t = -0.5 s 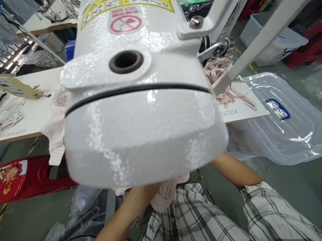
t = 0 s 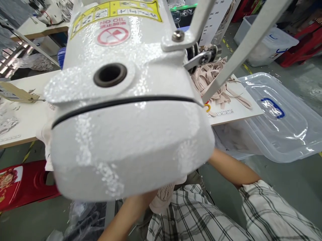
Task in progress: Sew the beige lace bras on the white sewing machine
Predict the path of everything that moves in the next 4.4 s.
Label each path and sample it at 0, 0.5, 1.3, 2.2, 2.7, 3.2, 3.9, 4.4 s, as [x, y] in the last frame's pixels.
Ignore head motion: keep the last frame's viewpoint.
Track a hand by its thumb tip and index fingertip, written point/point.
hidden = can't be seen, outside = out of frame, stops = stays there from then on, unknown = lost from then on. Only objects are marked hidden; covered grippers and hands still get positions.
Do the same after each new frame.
beige lace bra: [164, 196] [175, 172] [170, 169] [168, 167] [169, 167] [170, 167] [169, 163] [171, 164]
left hand: [160, 160]/[163, 151] [162, 161]/[166, 153] [154, 160]/[156, 157] [153, 160]/[158, 155] [151, 158]/[154, 150] [149, 159]/[153, 151] [149, 156]/[147, 153] [152, 154]/[148, 153]

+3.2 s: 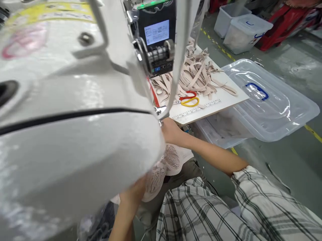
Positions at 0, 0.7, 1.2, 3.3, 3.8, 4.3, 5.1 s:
beige lace bra: [165, 167] [164, 163] [165, 164] hidden hidden [232, 202] [179, 188]
beige elastic bra strap: hidden [157, 141] [156, 140] hidden hidden [228, 181] [180, 183]

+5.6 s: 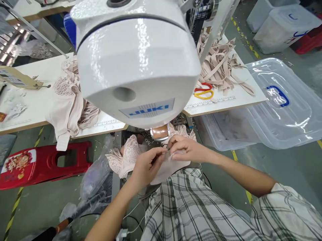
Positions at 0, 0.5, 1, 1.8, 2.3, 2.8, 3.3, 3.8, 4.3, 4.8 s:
beige lace bra: [170, 161] [174, 146] [173, 146] [171, 153] [171, 155] [171, 155] [169, 147] [165, 147] [169, 145] [176, 145]
beige elastic bra strap: [172, 153] [166, 159] [163, 153] [164, 144] [168, 145] [167, 144] [164, 131] [161, 133] [168, 133] hidden
left hand: [161, 155]/[166, 151] [160, 156]/[164, 157] [161, 149]/[162, 151] [156, 149]/[160, 150] [160, 148]/[164, 149] [162, 144]/[161, 150] [149, 141]/[157, 134] [147, 140]/[155, 134] [152, 139]/[159, 133] [154, 139]/[159, 129]
right hand: [170, 156]/[170, 156] [167, 162]/[167, 166] [164, 156]/[160, 159] [166, 140]/[165, 144] [167, 148]/[167, 154] [166, 144]/[164, 147] [163, 129]/[170, 133] [165, 133]/[160, 132] [169, 135]/[167, 124] [165, 123]/[157, 118]

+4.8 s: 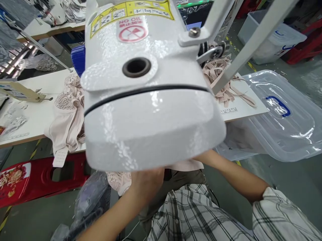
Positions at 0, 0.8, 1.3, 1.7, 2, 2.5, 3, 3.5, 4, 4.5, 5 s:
beige lace bra: [181, 165] [180, 163] [176, 160] [185, 177] [140, 204] [160, 175] [161, 178] [177, 169] [178, 180] [165, 175] [162, 176]
beige elastic bra strap: hidden hidden hidden [170, 157] [137, 166] [147, 164] [143, 165] [149, 158] [148, 163] [152, 159] [151, 160]
scissors with red and yellow handles: [213, 109] [213, 109] [213, 109] [213, 109] [213, 109] [213, 109] [213, 109] [213, 109] [222, 128] [166, 215] [160, 214]
left hand: [158, 158]/[163, 147] [156, 158]/[161, 145] [155, 160]/[153, 155] [166, 176]/[170, 176] [121, 190]/[123, 201] [137, 167]/[143, 167] [142, 173]/[147, 173] [151, 168]/[151, 174] [152, 168]/[150, 175] [151, 167]/[156, 167] [148, 165]/[150, 172]
right hand: [169, 140]/[160, 135] [170, 141]/[160, 135] [171, 143]/[164, 132] [172, 176]/[178, 178] [129, 193]/[127, 182] [145, 174]/[144, 174] [148, 169]/[144, 167] [193, 125]/[186, 121] [211, 125]/[210, 124] [179, 183]/[174, 173] [181, 184]/[176, 174]

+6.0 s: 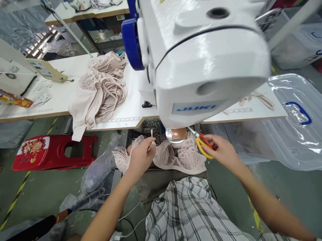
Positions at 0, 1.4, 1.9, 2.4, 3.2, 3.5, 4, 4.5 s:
beige lace bra: [179, 157] [188, 141] [189, 148] [192, 145] [191, 139] [192, 138] [191, 142] [192, 159]
beige elastic bra strap: [152, 137] hidden hidden hidden hidden hidden hidden [198, 164]
scissors with red and yellow handles: [201, 142] hidden hidden hidden [215, 102] stops
left hand: [154, 146]/[156, 142] [176, 136]/[175, 133] [172, 139]/[174, 132] [174, 138]/[174, 133] [176, 138]/[175, 134] [177, 138]/[177, 136] [173, 139]/[176, 137] [181, 160]/[183, 160]
right hand: [201, 144]/[199, 138] [181, 116]/[179, 117] unknown

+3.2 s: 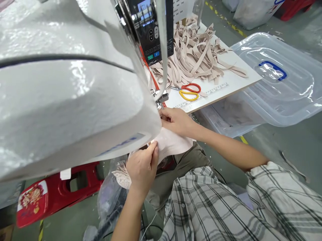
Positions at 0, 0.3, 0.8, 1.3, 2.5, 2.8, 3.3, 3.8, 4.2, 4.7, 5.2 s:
beige lace bra: [171, 143] [171, 142] [170, 147] [178, 164] [192, 157] [200, 163] [191, 176] [177, 189] [177, 185] [173, 181] [181, 177]
beige elastic bra strap: hidden hidden hidden hidden hidden hidden [184, 164] [179, 157] [180, 143] [179, 147] [171, 157]
left hand: [155, 148]/[156, 143] [157, 148]/[158, 144] [151, 152]/[155, 147] [169, 167]/[171, 166] [211, 172]/[204, 169] [197, 168]/[187, 174] [183, 167]/[178, 174] [170, 171]/[170, 174] [170, 163]/[170, 173] [165, 162]/[163, 176] [173, 171]/[175, 172]
right hand: [156, 121]/[158, 123] [158, 120]/[159, 122] [158, 122]/[160, 123] [177, 188]/[177, 183] [205, 146]/[205, 146] [210, 63]/[204, 67] [189, 157]/[190, 163] [180, 158]/[179, 160] [176, 152]/[179, 153] [177, 156]/[177, 158] [167, 164]/[167, 167]

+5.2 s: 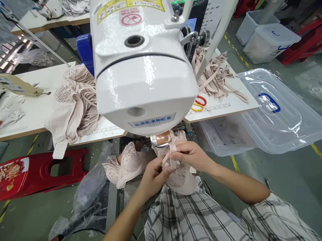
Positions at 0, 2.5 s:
beige lace bra: [179, 173] [173, 167]
left hand: [173, 167]/[172, 169] [161, 142]/[165, 135]

